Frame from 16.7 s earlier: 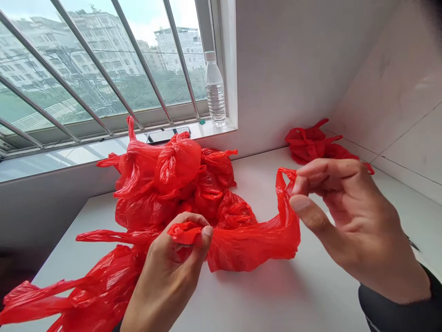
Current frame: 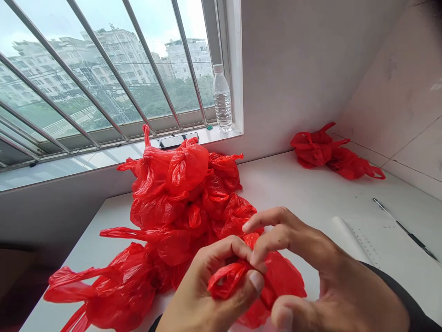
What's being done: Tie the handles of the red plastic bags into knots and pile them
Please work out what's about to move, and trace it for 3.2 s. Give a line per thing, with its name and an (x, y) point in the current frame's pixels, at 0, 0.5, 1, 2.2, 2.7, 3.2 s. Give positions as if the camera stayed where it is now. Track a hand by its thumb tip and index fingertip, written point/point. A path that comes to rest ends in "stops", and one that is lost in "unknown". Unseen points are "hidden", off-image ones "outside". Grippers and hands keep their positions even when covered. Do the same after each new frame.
red plastic bag: (269, 284) (262, 283) (263, 271) (274, 239) (271, 241) (284, 248)
left hand: (267, 269)/(259, 281) (235, 255)/(250, 241) (237, 255)/(227, 281) unknown
right hand: (263, 310)/(254, 269) (255, 240)/(237, 234) (257, 235)/(267, 255) (282, 181)/(284, 182) (279, 180)/(284, 180) (290, 180)/(300, 186)

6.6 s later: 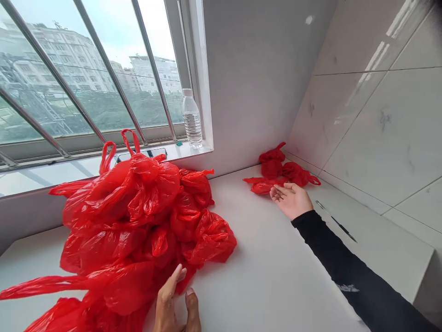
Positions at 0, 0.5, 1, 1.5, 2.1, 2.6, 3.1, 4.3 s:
red plastic bag: (264, 185) (270, 258) (271, 271) outside (262, 325) (239, 322) (214, 280) (197, 239)
left hand: (189, 290)/(181, 269) (208, 297)/(212, 280) (231, 297)/(236, 281) (244, 308)/(250, 289) (234, 322)/(239, 327) (223, 312)/(227, 318) (204, 292)/(193, 265) (171, 234)/(166, 230)
right hand: (286, 182)/(279, 183) (307, 291)/(294, 287) (291, 264)/(285, 262) (292, 300)/(291, 310) (278, 285)/(282, 298) (241, 296)/(237, 295) (224, 252)/(223, 254) (220, 228)/(217, 212)

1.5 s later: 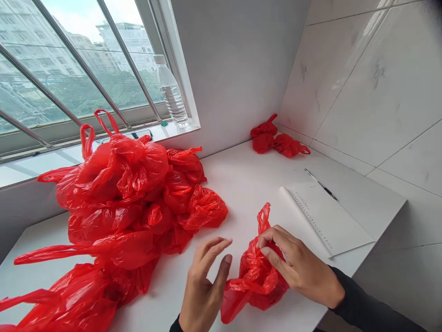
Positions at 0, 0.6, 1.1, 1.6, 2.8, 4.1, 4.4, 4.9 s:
red plastic bag: (259, 274) (240, 266) (224, 267) (196, 238) (176, 207) (196, 219) (191, 219) (206, 232)
left hand: (228, 257)/(232, 243) (218, 267)/(222, 270) (210, 262)/(214, 266) (189, 248)/(180, 229) (149, 204)/(147, 202) (148, 206)/(153, 200) (149, 203)/(157, 198) (168, 213)/(170, 214)
right hand: (266, 247)/(264, 254) (255, 237)/(258, 246) (227, 250)/(223, 250) (206, 216)/(204, 217) (197, 195)/(196, 183) (227, 184)/(236, 192) (219, 187)/(218, 187) (229, 230)/(216, 220)

